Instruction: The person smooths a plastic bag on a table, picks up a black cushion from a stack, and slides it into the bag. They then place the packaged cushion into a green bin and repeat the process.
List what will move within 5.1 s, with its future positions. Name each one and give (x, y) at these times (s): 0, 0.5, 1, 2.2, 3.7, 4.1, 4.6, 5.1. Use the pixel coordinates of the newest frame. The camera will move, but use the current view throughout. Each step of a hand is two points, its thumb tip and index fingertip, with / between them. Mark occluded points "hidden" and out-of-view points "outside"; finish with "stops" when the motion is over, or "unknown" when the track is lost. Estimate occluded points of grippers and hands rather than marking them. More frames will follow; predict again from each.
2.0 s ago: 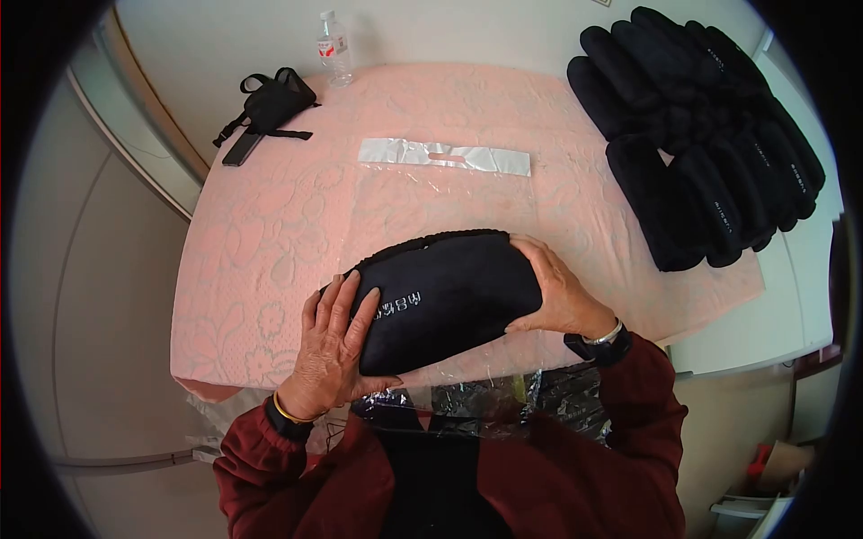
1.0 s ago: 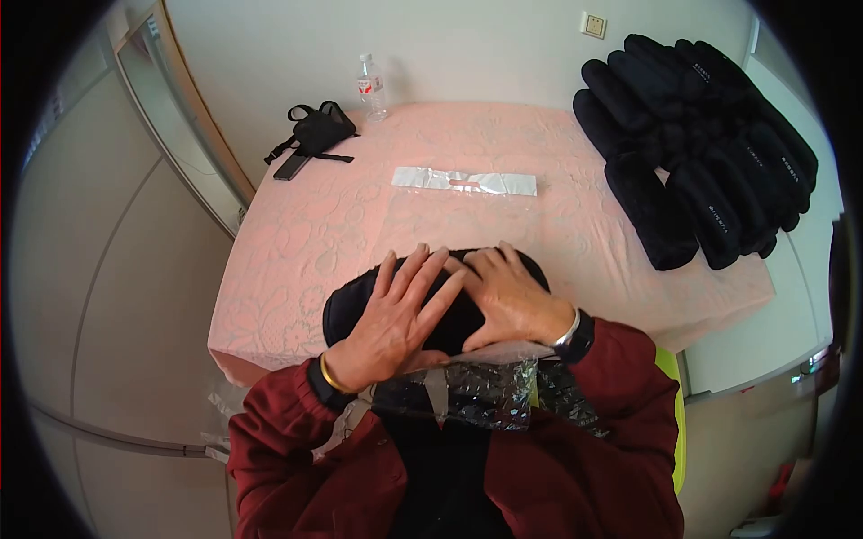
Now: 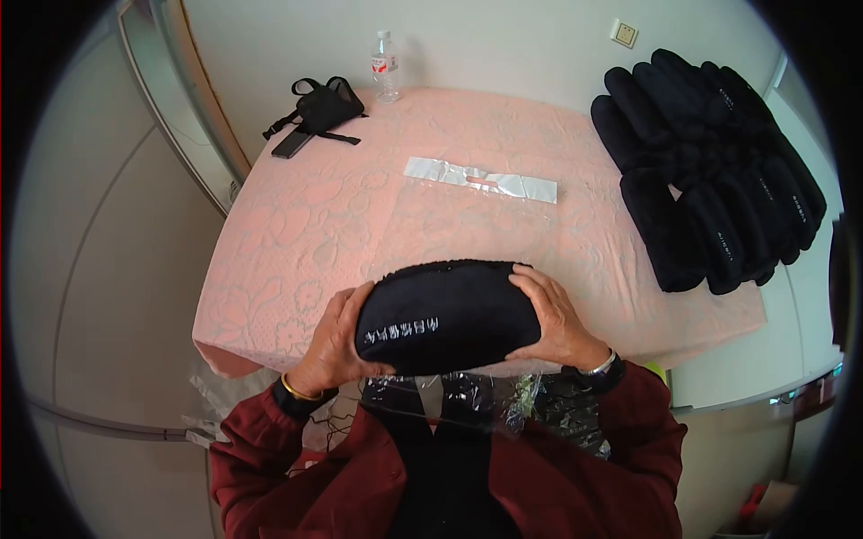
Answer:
black cushion with white lettering: (446, 318) (321, 263) (304, 292) (340, 362) (443, 290) (457, 309) (460, 293) (422, 307)
clear plastic bag with white handle: (467, 253) (467, 253) (433, 300) (468, 264) (454, 282) (457, 303) (457, 287) (432, 303)
left hand: (389, 367)/(369, 283) (289, 327)/(253, 288) (277, 359)/(237, 320) (276, 431)/(247, 399) (399, 357)/(372, 300) (375, 367)/(366, 311) (329, 343)/(308, 302) (528, 384)/(528, 318)
right hand: (511, 353)/(515, 279) (470, 404)/(467, 358) (452, 399)/(430, 368) (454, 302)/(458, 294) (470, 286)/(485, 236) (471, 345)/(476, 276) (461, 315)/(486, 248) (461, 311)/(474, 247)

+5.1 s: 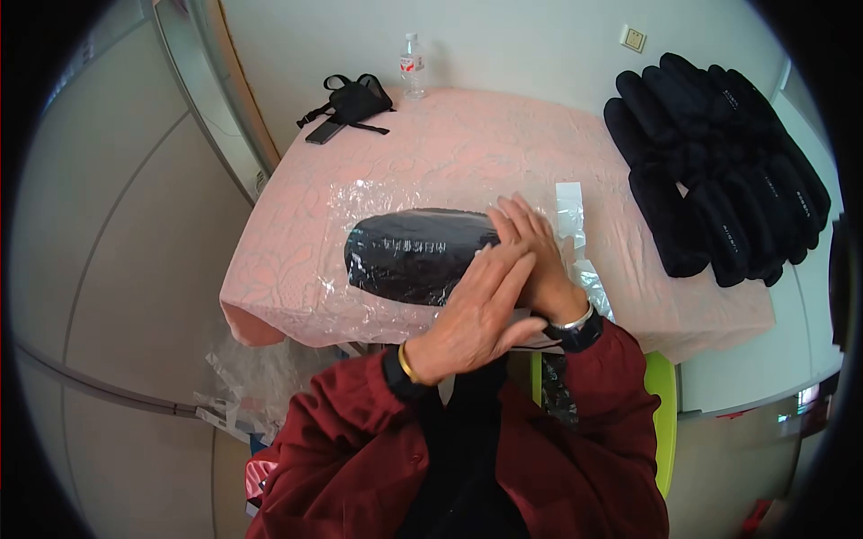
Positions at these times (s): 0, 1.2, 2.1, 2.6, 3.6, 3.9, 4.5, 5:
black cushion with white lettering: (442, 256) (457, 256) (463, 264) (476, 257) (528, 265) (603, 330) (642, 487) outside
clear plastic bag with white handle: (452, 259) (454, 250) (476, 273) (492, 260) (534, 269) (612, 327) (649, 487) outside
left hand: (537, 326)/(535, 259) (380, 301)/(388, 224) (342, 295)/(369, 225) (388, 305)/(411, 215) (458, 307)/(453, 260) (518, 370)/(535, 324) (483, 399)/(511, 370) (428, 337)/(434, 330)
right hand: (477, 269)/(490, 211) (513, 310)/(519, 229) (456, 302)/(485, 234) (495, 305)/(517, 232) (518, 325)/(540, 299) (602, 357)/(596, 335) (643, 490)/(646, 493) outside

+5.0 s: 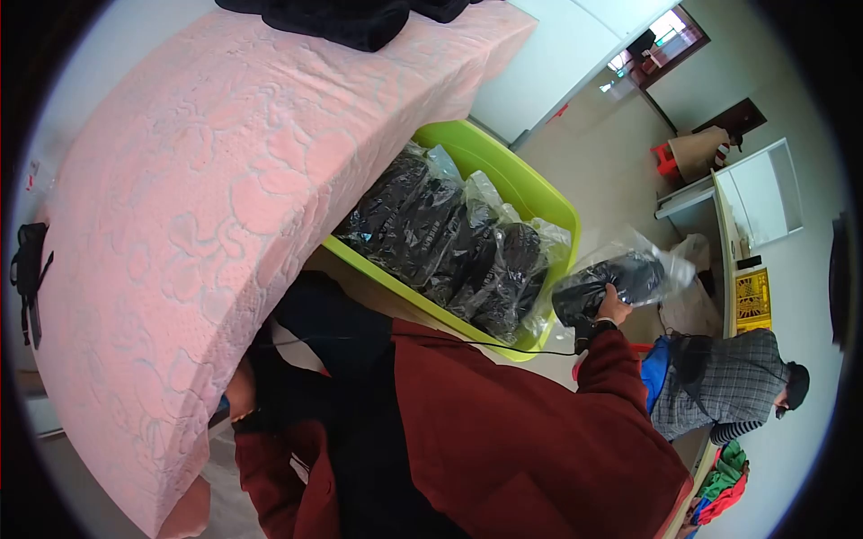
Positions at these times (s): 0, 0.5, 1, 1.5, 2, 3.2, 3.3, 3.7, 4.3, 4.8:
black cushion with white lettering: (610, 287) (538, 295) (537, 296) (542, 295) (535, 296) hidden hidden hidden hidden hidden
clear plastic bag with white handle: (615, 284) (543, 288) (542, 292) (547, 290) (539, 290) hidden hidden hidden hidden hidden
clear plastic bag with white handle: hidden hidden hidden hidden hidden hidden hidden hidden (248, 508) (220, 529)
left hand: (242, 346)/(236, 336) (253, 394)/(252, 388) (261, 394)/(258, 389) (263, 391)/(263, 386) (268, 396)/(265, 387) (250, 415)/(242, 411) (250, 413)/(244, 411) (267, 474)/(269, 499) (276, 482)/(279, 491) (225, 516)/(231, 521)
right hand: (608, 284)/(612, 300) (539, 285)/(540, 287) (539, 305)/(540, 305) (556, 287)/(575, 283) (520, 280)/(534, 254) (207, 356)/(154, 359) (202, 354)/(147, 359) (194, 358)/(138, 359) (195, 347)/(138, 350) (199, 348)/(140, 357)

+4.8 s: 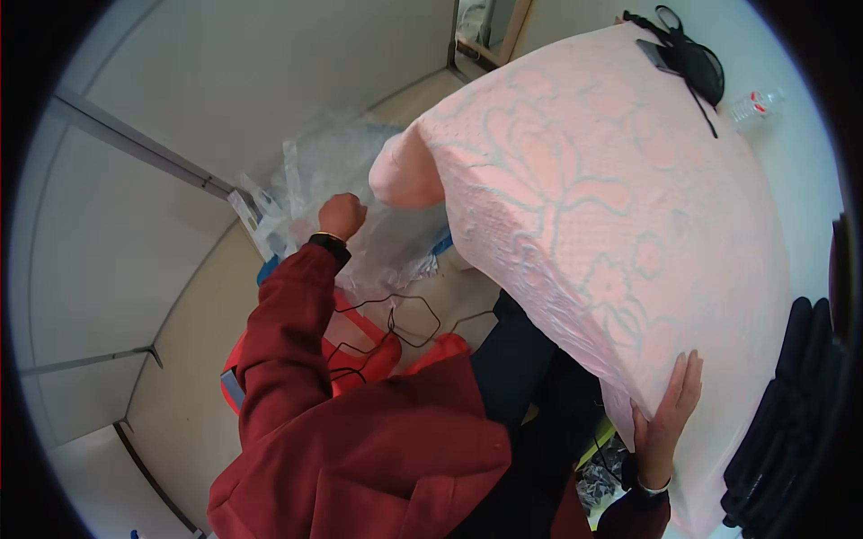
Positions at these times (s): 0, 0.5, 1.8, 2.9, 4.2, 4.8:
clear plastic bag with white handle: (344, 189) outside (701, 353) (690, 333) (706, 327) (699, 354)
left hand: (363, 208)/(352, 210) (218, 30)/(252, 37) (622, 272)/(617, 255) (638, 441)/(684, 380) (654, 394)/(690, 330) (601, 285)/(612, 202)
right hand: (649, 402)/(683, 355) (638, 414)/(683, 382) (715, 436)/(725, 425) (660, 438)/(706, 409) (668, 437)/(711, 401) (667, 445)/(711, 420)

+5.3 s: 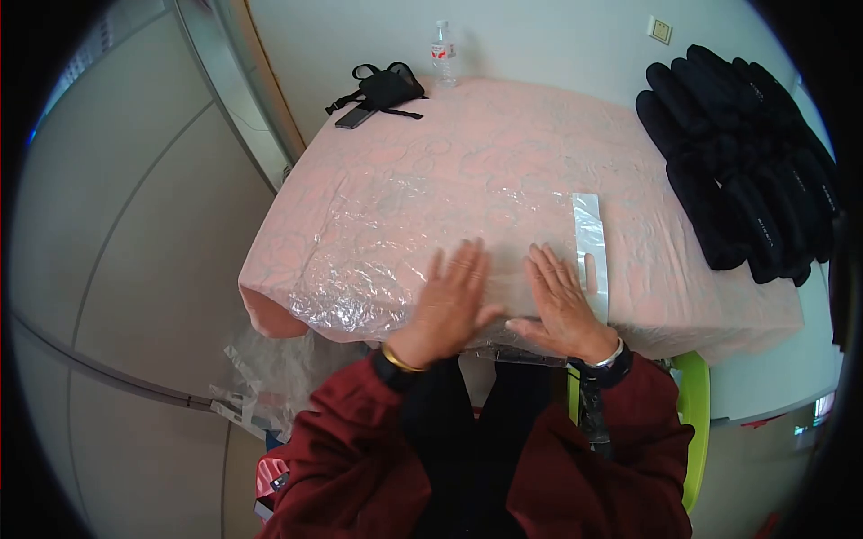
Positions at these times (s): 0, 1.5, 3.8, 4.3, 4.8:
clear plastic bag with white handle: (445, 263) (490, 230) hidden hidden (476, 218)
left hand: (490, 307)/(476, 251) (418, 317)/(431, 295) outside unknown
right hand: (515, 326)/(535, 260) (548, 325)/(552, 298) unknown

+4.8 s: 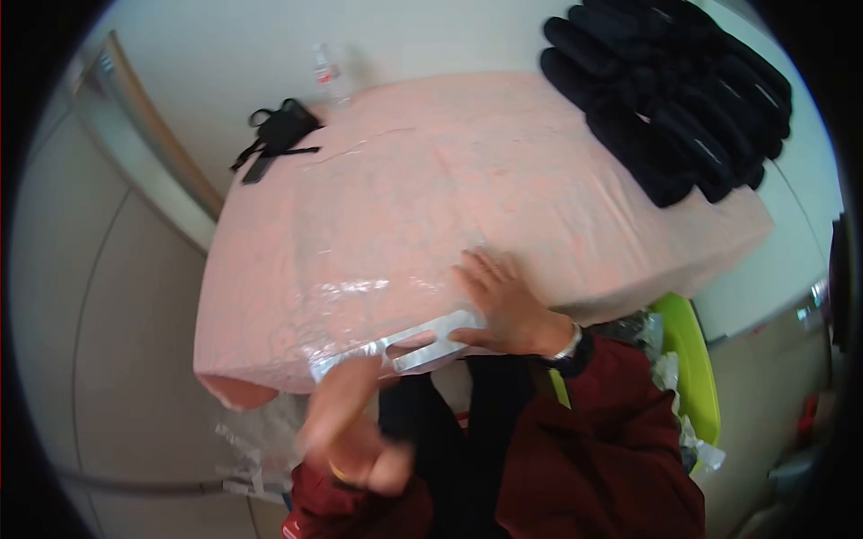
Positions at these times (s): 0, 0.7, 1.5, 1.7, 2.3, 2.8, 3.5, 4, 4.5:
clear plastic bag with white handle: (384, 245) (376, 242) (382, 274) (367, 269) (378, 254) (386, 285) (384, 265) (403, 308) (394, 299)
left hand: (387, 444)/(360, 396) (365, 353)/(317, 298) (348, 395)/(308, 340) (408, 369)/(368, 314) (345, 342)/(302, 296) (355, 377)/(310, 323) (344, 330)/(304, 286) (359, 389)/(309, 334) (443, 361)/(402, 292)
right hand: (454, 339)/(461, 263) (484, 343)/(477, 256) (465, 358)/(465, 275) (435, 364)/(425, 289) (470, 346)/(470, 259) (479, 364)/(490, 285) (471, 340)/(471, 254) (492, 380)/(501, 304) (448, 344)/(448, 274)

